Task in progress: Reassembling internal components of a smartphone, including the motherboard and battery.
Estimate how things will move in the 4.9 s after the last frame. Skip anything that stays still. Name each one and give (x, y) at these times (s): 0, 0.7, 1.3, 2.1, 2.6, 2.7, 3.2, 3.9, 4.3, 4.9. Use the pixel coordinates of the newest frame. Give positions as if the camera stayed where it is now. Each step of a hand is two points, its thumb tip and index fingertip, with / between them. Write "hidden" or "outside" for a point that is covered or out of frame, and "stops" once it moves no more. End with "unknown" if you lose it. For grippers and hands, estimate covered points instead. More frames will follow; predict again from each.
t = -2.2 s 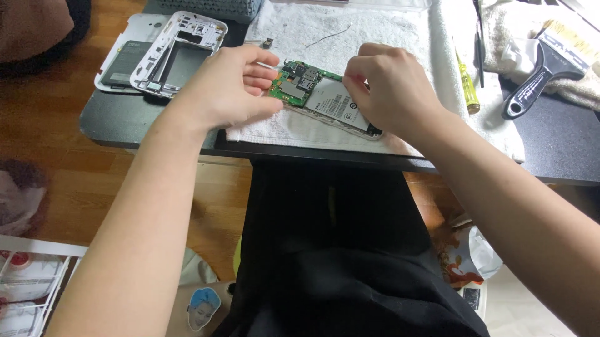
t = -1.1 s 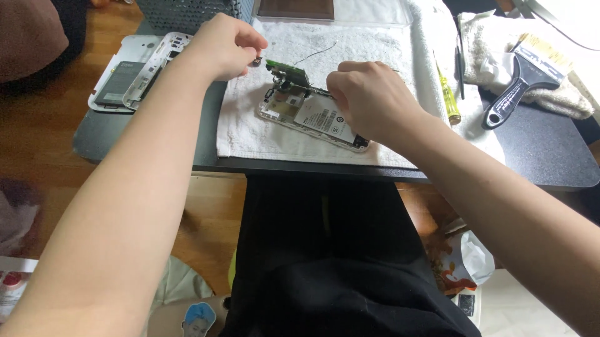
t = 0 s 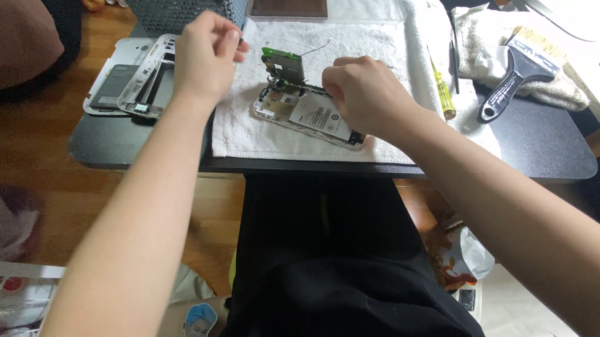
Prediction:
green phone motherboard: (285, 67) (284, 66) (283, 68) (279, 98) stops
small camera module: hidden hidden (251, 78) (351, 61) (400, 62) (399, 67) (400, 47) hidden hidden (266, 59)
white cleaning wipe: (491, 62) (491, 62) (491, 62) (500, 56) (503, 53) (499, 47) (422, 60) (423, 74) (421, 66) (495, 11)
left hand: (233, 35)/(239, 35) (257, 81)/(261, 72) (259, 84)/(253, 72) (347, 69)/(357, 53) (392, 75)/(400, 64) (391, 81)/(397, 63) (396, 56)/(405, 48) (394, 66)/(403, 49) (409, 43)/(410, 41) (266, 63)/(268, 65)
right hand: (339, 85)/(340, 102) (339, 86)/(341, 103) (336, 85)/(340, 102) (434, 56)/(423, 44) (488, 63)/(492, 54) (487, 41)/(489, 41) (404, 46)/(408, 54) (405, 50)/(402, 62) (397, 34)/(393, 49) (479, 3)/(480, 3)

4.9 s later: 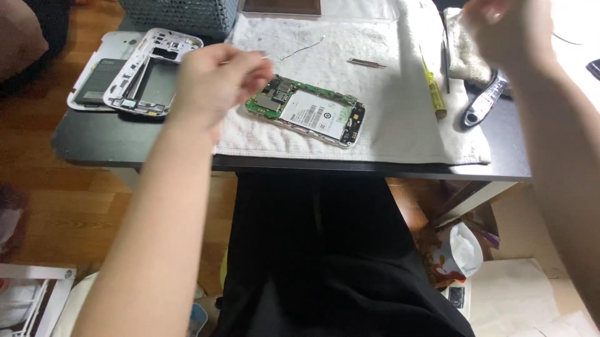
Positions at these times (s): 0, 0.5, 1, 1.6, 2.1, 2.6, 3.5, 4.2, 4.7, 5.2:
green phone motherboard: (272, 97) (274, 96) (270, 88) (283, 67) stops
small camera module: (263, 55) (231, 74) (241, 80) (273, 81) (268, 72) (271, 74) (277, 72) (279, 67) hidden hidden
white cleaning wipe: (493, 15) (462, 58) stops
left hand: (264, 60)/(266, 62) (242, 87)/(235, 66) (252, 94)/(249, 75) (274, 93)/(275, 90) (270, 80)/(260, 74) (270, 80)/(268, 75) (275, 81)/(274, 79) (278, 71)/(278, 72) (277, 63)/(276, 72) (274, 64)/(278, 77)
right hand: (478, 6)/(478, 7) (264, 117)/(275, 86) (267, 93)/(278, 94) (274, 55)/(294, 79) (277, 49)/(294, 73) (279, 47)/(292, 72) (279, 50)/(292, 69) (279, 52)/(291, 70) (279, 52)/(287, 69) (279, 53)/(286, 69)

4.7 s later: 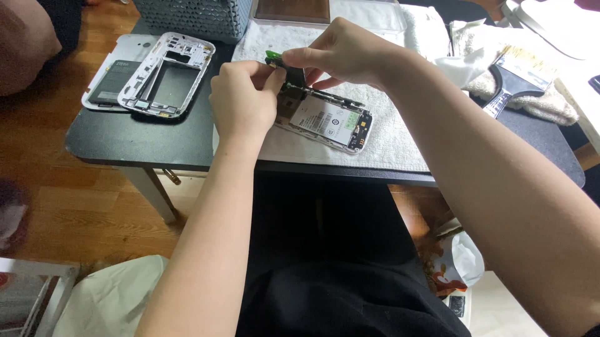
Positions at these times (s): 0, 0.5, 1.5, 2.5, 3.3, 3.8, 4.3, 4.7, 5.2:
left hand: (281, 69)/(280, 78) (279, 71)/(282, 84) (278, 77)/(290, 86) (279, 73)/(279, 72) (285, 78)/(283, 80) (288, 71)/(265, 54) (286, 75)/(272, 59) (280, 73)/(272, 61) (282, 76)/(272, 65)

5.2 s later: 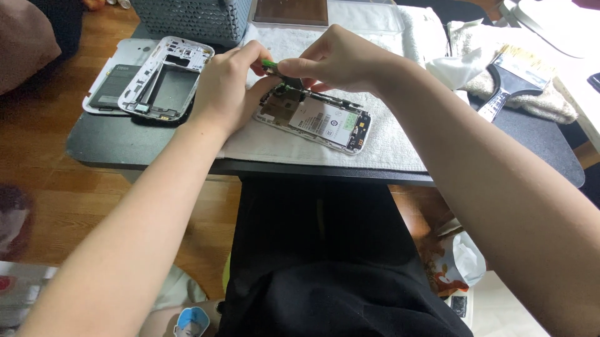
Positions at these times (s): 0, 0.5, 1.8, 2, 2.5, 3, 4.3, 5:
green phone motherboard: (286, 77) (277, 94) (279, 99) (278, 98) hidden hidden (322, 86) (326, 86)
phone chassis with white label: (314, 117) (314, 117) (308, 106) (307, 104) (327, 105) (333, 106) stops
left hand: (279, 77)/(269, 66) (236, 72)/(255, 63) (261, 91)/(274, 65) (260, 87)/(283, 69) (323, 88)/(327, 84) (320, 96)/(324, 84) stops
right hand: (279, 69)/(291, 82) (273, 106)/(281, 101) (321, 127)/(319, 53) (324, 122)/(320, 47) (352, 89)/(345, 86) (347, 85)/(345, 90) (335, 76)/(340, 81) (350, 95)/(345, 94)

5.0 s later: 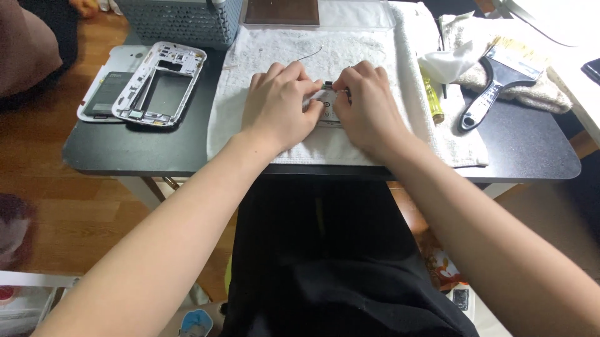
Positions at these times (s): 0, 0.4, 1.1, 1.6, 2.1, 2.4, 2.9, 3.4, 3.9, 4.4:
green phone motherboard: (319, 86) (322, 86) (318, 86) (308, 86) (290, 90) (271, 100) stops
left hand: (318, 98)/(321, 85) (316, 100)/(321, 87) (321, 97)/(315, 92) (321, 97)/(298, 92) (310, 81)/(300, 77) (243, 88)/(255, 63) (251, 90)/(252, 90) (244, 92)/(252, 94) (227, 103)/(254, 94) (233, 93)/(250, 78)
right hand: (343, 94)/(338, 93) (345, 94)/(346, 85) (342, 94)/(332, 84) (326, 95)/(318, 86) (332, 98)/(318, 90) (334, 101)/(312, 90) (314, 90)/(310, 92) (321, 91)/(310, 96) stops

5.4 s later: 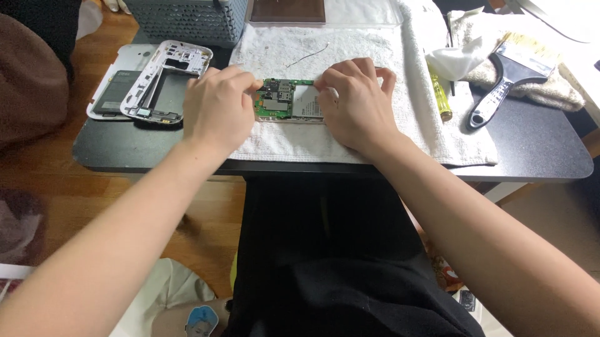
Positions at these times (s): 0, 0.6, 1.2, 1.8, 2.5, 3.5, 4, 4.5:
left hand: (236, 92)/(259, 90) (244, 90)/(259, 93) (262, 81)/(270, 77) (262, 83)/(271, 83) (262, 82)/(271, 81) (264, 82)/(263, 80) (267, 81)/(269, 80) (265, 81)/(268, 81)
right hand: (325, 90)/(318, 96) (305, 90)/(305, 84) (284, 82)/(279, 77) (283, 83)/(279, 74) (284, 83)/(280, 76) (284, 83)/(273, 82) stops

